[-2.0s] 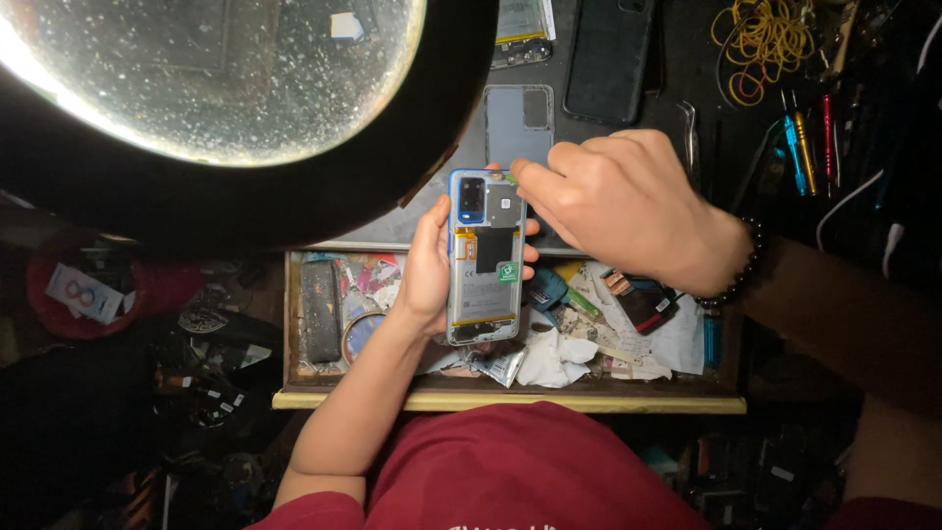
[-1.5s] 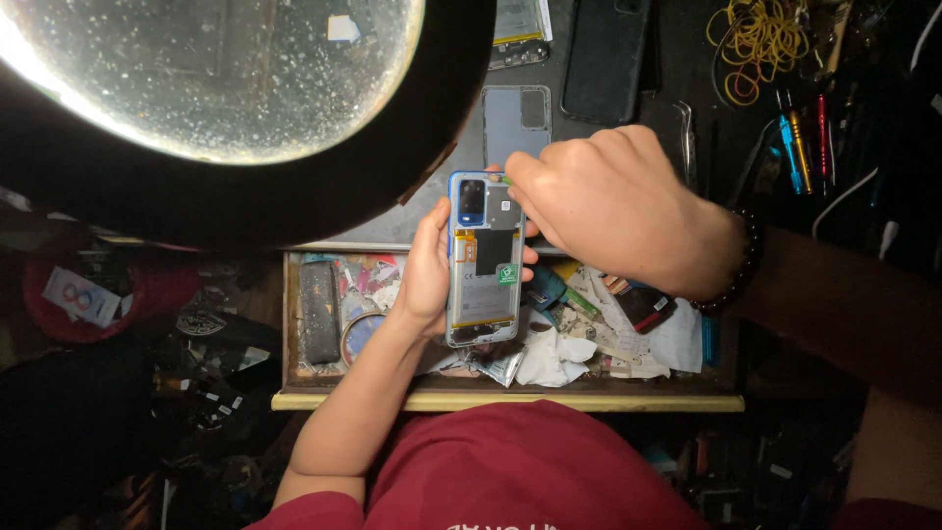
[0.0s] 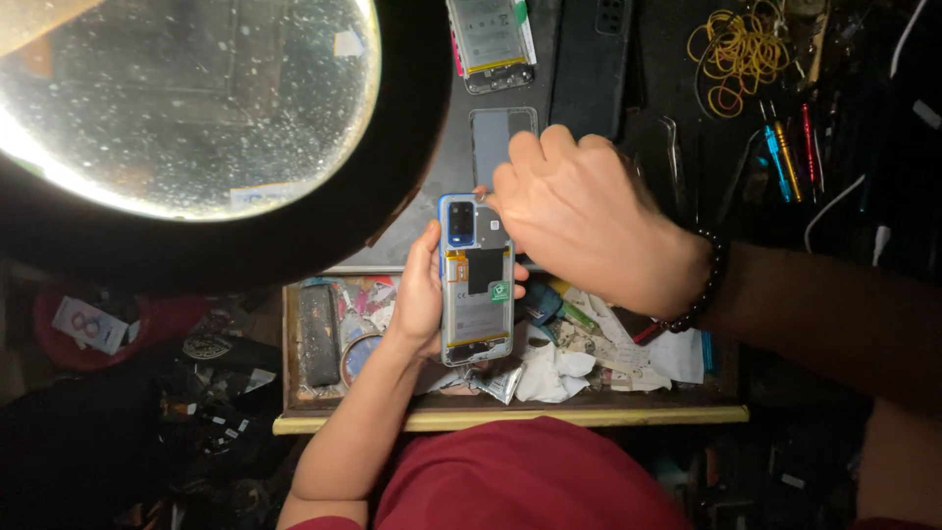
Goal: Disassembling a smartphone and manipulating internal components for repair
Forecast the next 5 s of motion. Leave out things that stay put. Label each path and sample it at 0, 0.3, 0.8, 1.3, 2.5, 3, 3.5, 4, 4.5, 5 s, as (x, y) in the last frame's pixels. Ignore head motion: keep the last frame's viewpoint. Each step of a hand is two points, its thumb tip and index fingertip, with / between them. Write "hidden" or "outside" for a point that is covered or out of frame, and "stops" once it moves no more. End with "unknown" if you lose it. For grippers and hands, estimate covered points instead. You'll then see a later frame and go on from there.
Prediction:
green precision screwdriver: (489, 196) (486, 197) (490, 197) (497, 197) (483, 204) (478, 202) (474, 197) (472, 195) (474, 222) (477, 222)
left hand: (439, 220)/(498, 212) (439, 219)/(501, 226) (437, 219)/(490, 197) (441, 218)/(472, 183) (451, 226)/(505, 229) (442, 224)/(499, 226) (438, 222)/(496, 224) (439, 220)/(480, 193) stops
right hand: (497, 189)/(525, 199) (521, 190)/(524, 200) (517, 185)/(532, 201) (518, 206)/(507, 184) (518, 233)/(508, 201) (501, 206)/(518, 202) (500, 197)/(516, 201) (494, 184)/(517, 204) (486, 219)/(523, 229) (513, 245)/(524, 240)

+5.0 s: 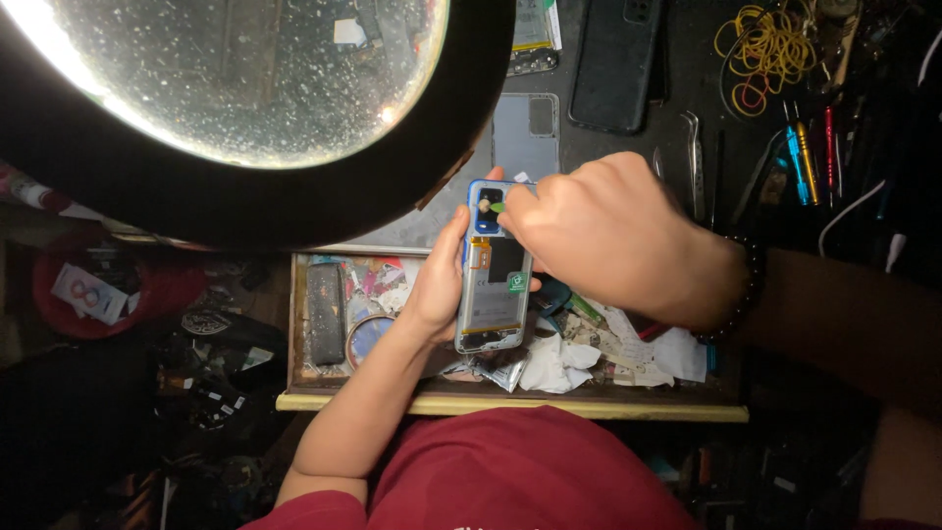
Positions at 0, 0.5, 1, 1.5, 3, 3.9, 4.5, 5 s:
opened blue smartphone: (497, 268) (488, 273) (491, 266) (489, 265) (466, 236) (466, 227) (470, 226) (479, 181)
green precision screwdriver: (499, 208) hidden hidden hidden (548, 175) (614, 169) (614, 170) (550, 212)
left hand: (468, 206)/(496, 174) (462, 206)/(487, 171) (460, 206)/(507, 212) (458, 205)/(512, 206) (420, 191)/(484, 171) (411, 185)/(490, 180) (426, 192)/(503, 189) (430, 149)/(498, 135)
right hand: (534, 233)/(546, 228) (516, 220)/(519, 215) (524, 226)/(528, 209) (515, 215)/(523, 201) (569, 181)/(581, 175) (547, 195)/(543, 191) (542, 196)/(540, 194) (570, 235)/(557, 214)

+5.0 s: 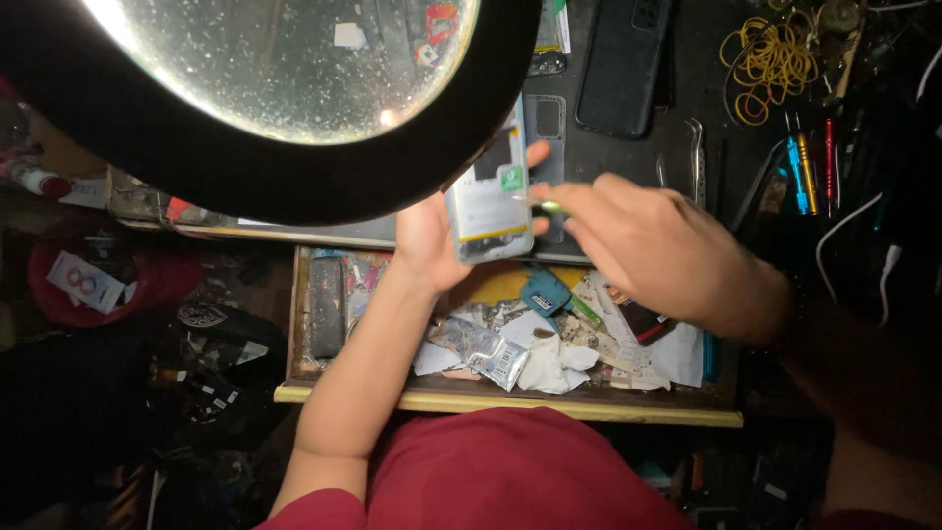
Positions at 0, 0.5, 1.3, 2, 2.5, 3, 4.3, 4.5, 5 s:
opened blue smartphone: (487, 177) (516, 133) (510, 139) (517, 143) (518, 142) (511, 138) (487, 156) stops
green precision screwdriver: (556, 209) (527, 215) (513, 227) (520, 231) (523, 229) (518, 224) (569, 195) (563, 190) (622, 180)
left hand: (440, 143)/(507, 132) (483, 117)/(545, 99) (474, 125)/(533, 101) (471, 127)/(537, 109) (475, 129)/(537, 111) (469, 128)/(529, 110) (469, 125)/(508, 95) stops
right hand: (575, 232)/(564, 211) (543, 231)/(533, 207) (537, 245)/(520, 221) (553, 240)/(563, 247) (537, 240)/(563, 246) (526, 248)/(558, 235) (584, 206)/(598, 206) (564, 206)/(583, 196) (558, 197)/(565, 191)

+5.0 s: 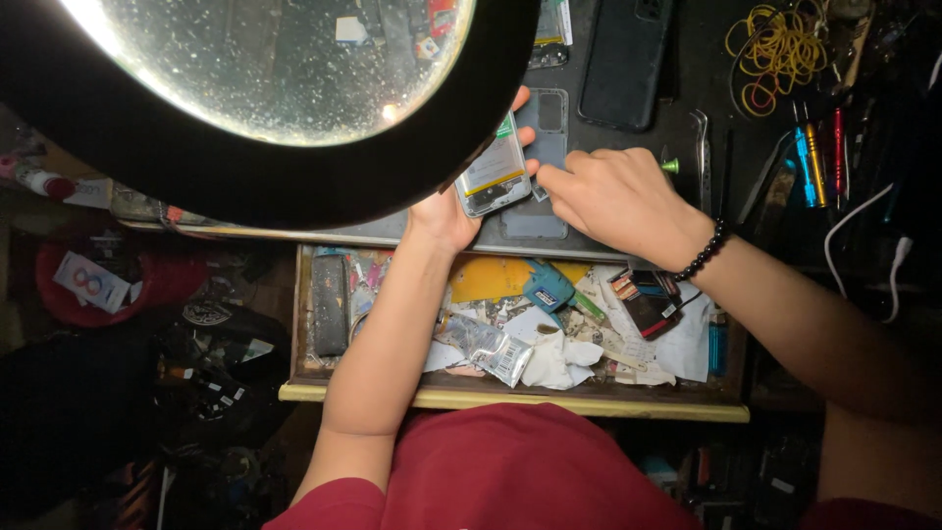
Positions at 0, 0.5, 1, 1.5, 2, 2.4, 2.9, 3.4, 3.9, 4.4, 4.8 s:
opened blue smartphone: (489, 153) (488, 152) (495, 147) (499, 146) (501, 148) (507, 140) (505, 140) (500, 142) stops
green precision screwdriver: (626, 174) (632, 178) (520, 232) (514, 227) (515, 229) (517, 232) (509, 229) (515, 230) (506, 222) (510, 221) (514, 221)
left hand: (463, 120)/(503, 90) (461, 119)/(503, 88) (464, 117)/(514, 93) (461, 119)/(518, 93) (458, 122)/(521, 97) (476, 124)/(532, 103) (474, 125)/(526, 100) (464, 122)/(520, 93) stops
right hand: (560, 192)/(567, 186) (554, 195)/(574, 183) (537, 244)/(522, 217) (526, 239)/(519, 212) (531, 246)/(526, 217) (525, 247)/(562, 250) (546, 252)/(526, 223) (526, 243)/(553, 244) (551, 222)/(548, 235) (541, 220)/(550, 229) (520, 224)/(550, 228)

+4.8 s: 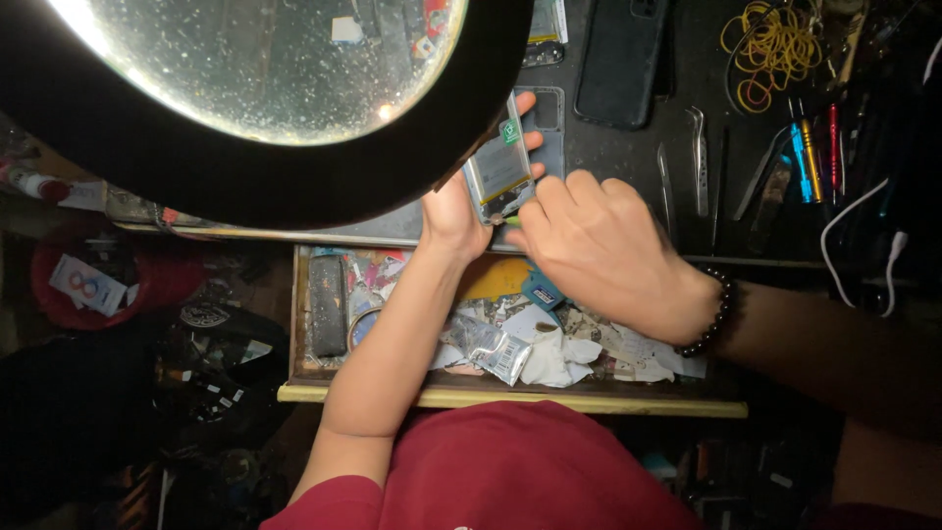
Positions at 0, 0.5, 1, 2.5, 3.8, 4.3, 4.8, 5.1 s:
opened blue smartphone: (495, 144) (490, 158) (492, 154) (493, 150) (490, 151) (486, 161) stops
green precision screwdriver: (514, 221) (555, 209) (532, 216) (527, 213) (527, 211) (575, 190) (626, 175) (628, 171)
left hand: (460, 122)/(513, 96) (463, 127)/(505, 98) (464, 122)/(512, 92) (472, 120)/(513, 90) (465, 121)/(507, 88) (467, 139)/(498, 107) (472, 139)/(501, 114) (471, 139)/(501, 114)
right hand: (520, 223)/(550, 227) (569, 221)/(562, 202) (546, 224)/(544, 209) (552, 216)/(564, 222) (548, 205)/(566, 220) (579, 192)/(596, 196) (556, 187)/(555, 181) (554, 184)/(546, 179)

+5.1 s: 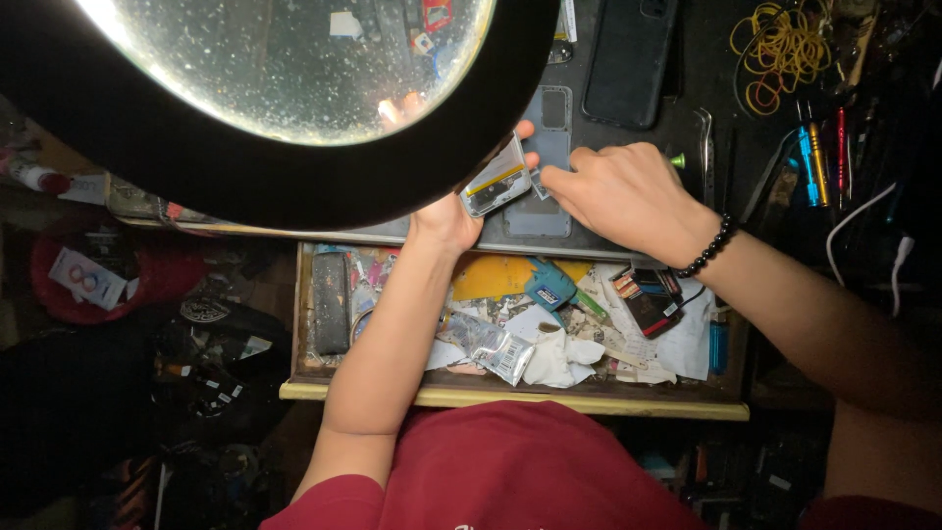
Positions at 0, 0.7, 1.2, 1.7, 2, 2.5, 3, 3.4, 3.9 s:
green precision screwdriver: (633, 171) (547, 211) (541, 208) (537, 206) (545, 208) (546, 211) (540, 207) stops
left hand: (476, 137)/(507, 113) (474, 121)/(525, 93) (472, 123)/(520, 92) (465, 123)/(518, 93) (468, 123)/(523, 94) (474, 122)/(524, 95) (474, 121)/(521, 93) (473, 122)/(515, 95) (471, 123)/(514, 97)
right hand: (558, 183)/(551, 178) (560, 225)/(559, 201) (555, 210)/(573, 219) (556, 219)/(572, 224) (546, 222)/(574, 223) (536, 224)/(580, 226) (561, 205)/(561, 203) (568, 203)/(553, 193) (545, 189)/(566, 205)

